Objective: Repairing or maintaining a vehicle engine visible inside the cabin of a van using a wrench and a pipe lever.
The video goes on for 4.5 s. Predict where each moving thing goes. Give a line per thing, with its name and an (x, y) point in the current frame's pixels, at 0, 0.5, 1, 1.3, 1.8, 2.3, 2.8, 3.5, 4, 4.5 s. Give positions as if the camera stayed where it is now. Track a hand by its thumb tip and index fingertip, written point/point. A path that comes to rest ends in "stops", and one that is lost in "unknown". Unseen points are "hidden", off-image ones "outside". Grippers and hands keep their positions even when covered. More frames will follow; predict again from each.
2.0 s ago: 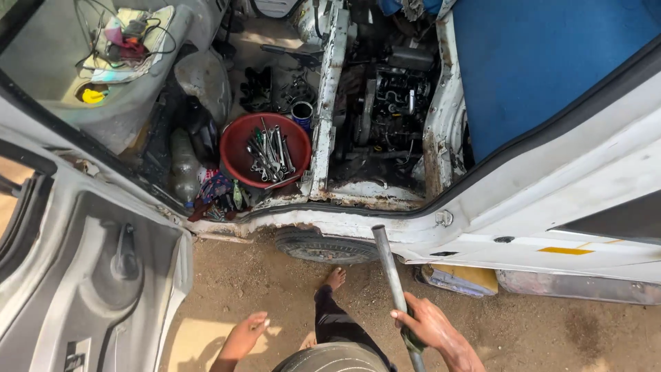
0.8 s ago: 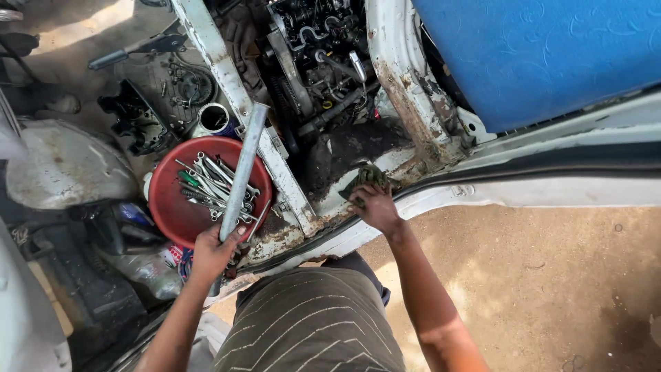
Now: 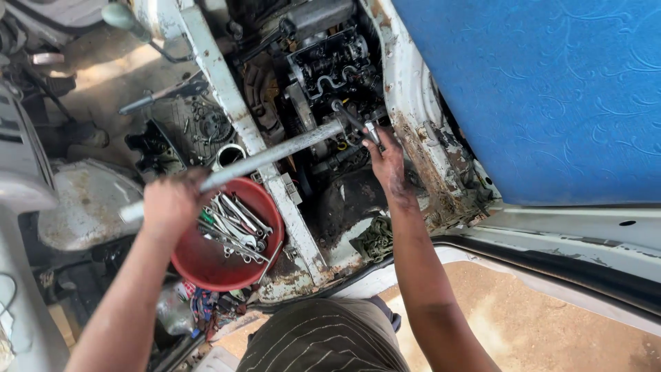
long gray metal pipe: (232, 172) (241, 108) (269, 40) (301, 38) (285, 40) (269, 43) (253, 45) (253, 71) (293, 182) (280, 190)
L-shaped socket wrench: (356, 122) (364, 133) (361, 129) (357, 124) (351, 117) (354, 129) (356, 124) (356, 136) (337, 135) (368, 126)
left hand: (221, 193)/(204, 183) (231, 119)/(226, 99) (258, 37)/(263, 35) (288, 23)/(293, 22) unknown
right hand: (363, 141)/(366, 127) (365, 144)/(369, 127) (362, 147)/(369, 122) (358, 142)/(372, 115) (369, 132)/(373, 118) (385, 133)/(372, 136) (395, 127)/(381, 134) (395, 138)/(385, 143) (372, 117)/(368, 133) (399, 127)/(395, 142)

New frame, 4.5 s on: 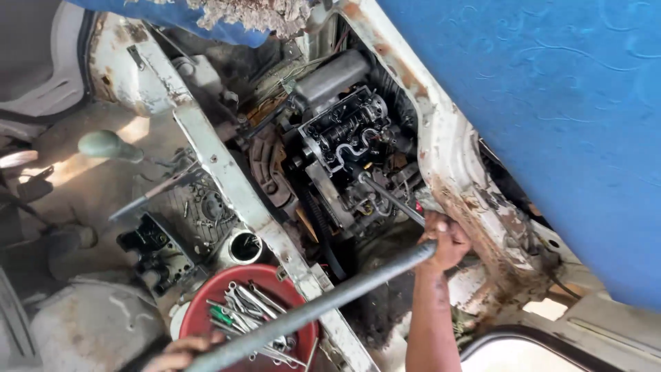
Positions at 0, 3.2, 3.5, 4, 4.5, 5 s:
long gray metal pipe: (310, 309) hidden (319, 319) (346, 324) (392, 307) (363, 333)
L-shaped socket wrench: (396, 203) (401, 218) (399, 218) stops
right hand: (444, 227)/(439, 241) (422, 226)/(422, 237) (419, 230)/(425, 244) (411, 232)/(426, 245) (407, 235)/(410, 231) (416, 225)/(411, 224)

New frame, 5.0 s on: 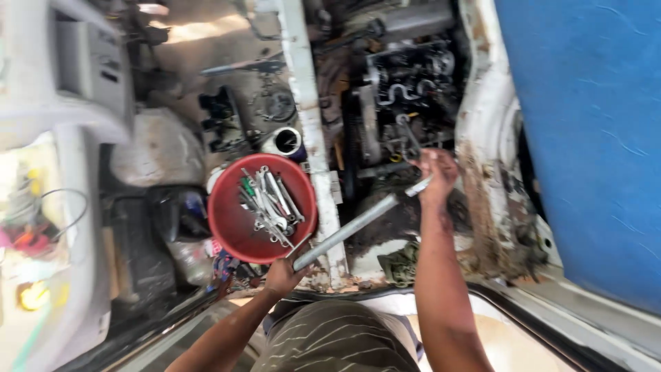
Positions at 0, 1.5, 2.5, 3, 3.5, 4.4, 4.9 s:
long gray metal pipe: (344, 232) (276, 207) stops
L-shaped socket wrench: (415, 145) (423, 152) (415, 141) (419, 135) (422, 132) (416, 152) (433, 154)
left hand: (306, 266)/(295, 259) (313, 216)/(310, 207) (413, 131)/(415, 135) (444, 205)/(436, 193) (446, 193)/(442, 188) (394, 113)/(408, 121) (394, 122)/(408, 122)
right hand: (430, 155)/(426, 153) (419, 172)/(421, 169) (418, 185)/(414, 176) (465, 182)/(461, 165) (472, 169)/(447, 151) (412, 190)/(419, 186) (445, 175)/(450, 182)

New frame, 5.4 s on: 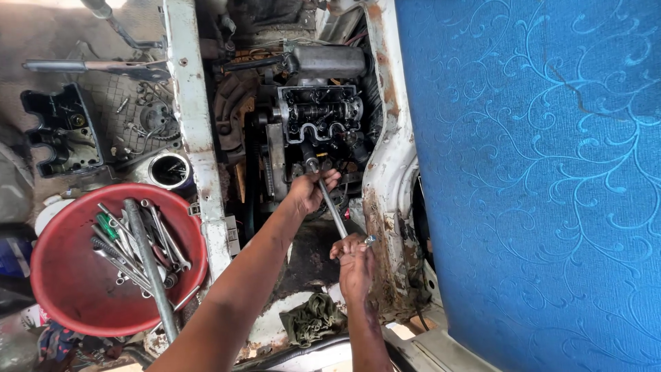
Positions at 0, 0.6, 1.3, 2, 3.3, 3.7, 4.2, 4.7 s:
L-shaped socket wrench: (334, 212) (324, 213) (323, 190) (332, 190) (346, 189) (335, 199) (341, 198) (339, 195)
left hand: (315, 171)/(325, 171) (313, 170)/(325, 174) (375, 236)/(368, 235) (383, 231)/(378, 233) (317, 163)/(324, 166) (320, 143)/(335, 159) (320, 144)/(328, 161) (322, 143)/(329, 160)
right hand: (361, 243)/(349, 252) (353, 239)/(339, 237) (363, 239)/(354, 224) (399, 231)/(364, 213) (377, 216)/(363, 217) (375, 218)/(368, 218) (382, 220)/(376, 224) (376, 219)/(371, 225)

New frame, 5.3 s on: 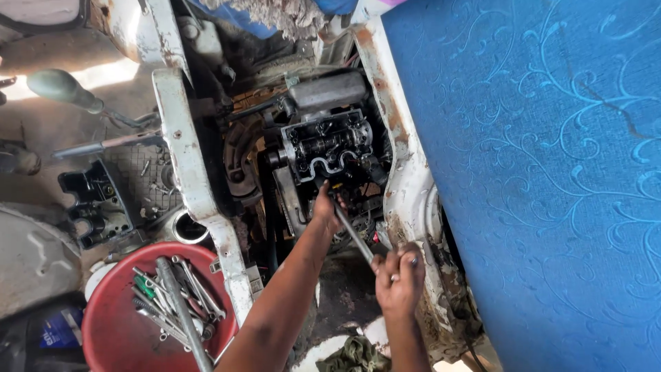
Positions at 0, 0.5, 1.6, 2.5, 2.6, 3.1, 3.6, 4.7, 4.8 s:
long gray metal pipe: (186, 318) (186, 318) (182, 333) (110, 328) (125, 297) (217, 249) (119, 299) (122, 267) (142, 257)
L-shaped socket wrench: (357, 240) (344, 234) (332, 270) (332, 292) (330, 291) (335, 278) (341, 272) (334, 256) (334, 257)
left hand: (325, 179)/(334, 195) (323, 179)/(338, 192) outside outside outside (256, 371)/outside outside (210, 355)/(209, 338) (234, 338)/(233, 317)
right hand: (390, 261)/(384, 266) (377, 262)/(370, 267) (375, 257)/(364, 251) (375, 284)/(367, 263) (385, 284)/(365, 262) (379, 289)/(368, 295) (380, 286)/(375, 297) (330, 279)/(344, 276) (329, 282)/(342, 274)

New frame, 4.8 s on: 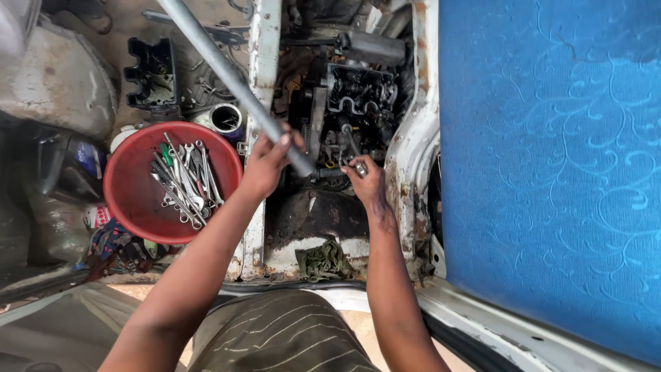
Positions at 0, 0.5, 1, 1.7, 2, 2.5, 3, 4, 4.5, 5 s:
long gray metal pipe: (229, 77) (301, 99) (301, 101) (259, 102) (250, 111) (256, 110) (272, 65) (283, 57) (277, 121) (294, 206)
L-shaped socket wrench: (354, 148) (356, 143) (359, 139) (357, 146) (360, 144) (360, 139) (367, 128) (370, 125) stops
left hand: (287, 139)/(286, 131) (346, 150)/(346, 142) (349, 150)/(347, 139) (154, 27)/(179, 46) (145, 42)/(168, 57) (156, 40)/(172, 48) outside outside (183, 79)/(175, 87) (222, 223)/(229, 229)
right hand: (344, 167)/(355, 165) (339, 174)/(351, 154) (335, 176)/(353, 144) (344, 175)/(349, 164) (383, 156)/(375, 157) (383, 157)/(382, 152) (376, 146)/(373, 157) (393, 139)/(379, 148) (401, 130)/(389, 140) (406, 133)/(391, 144)

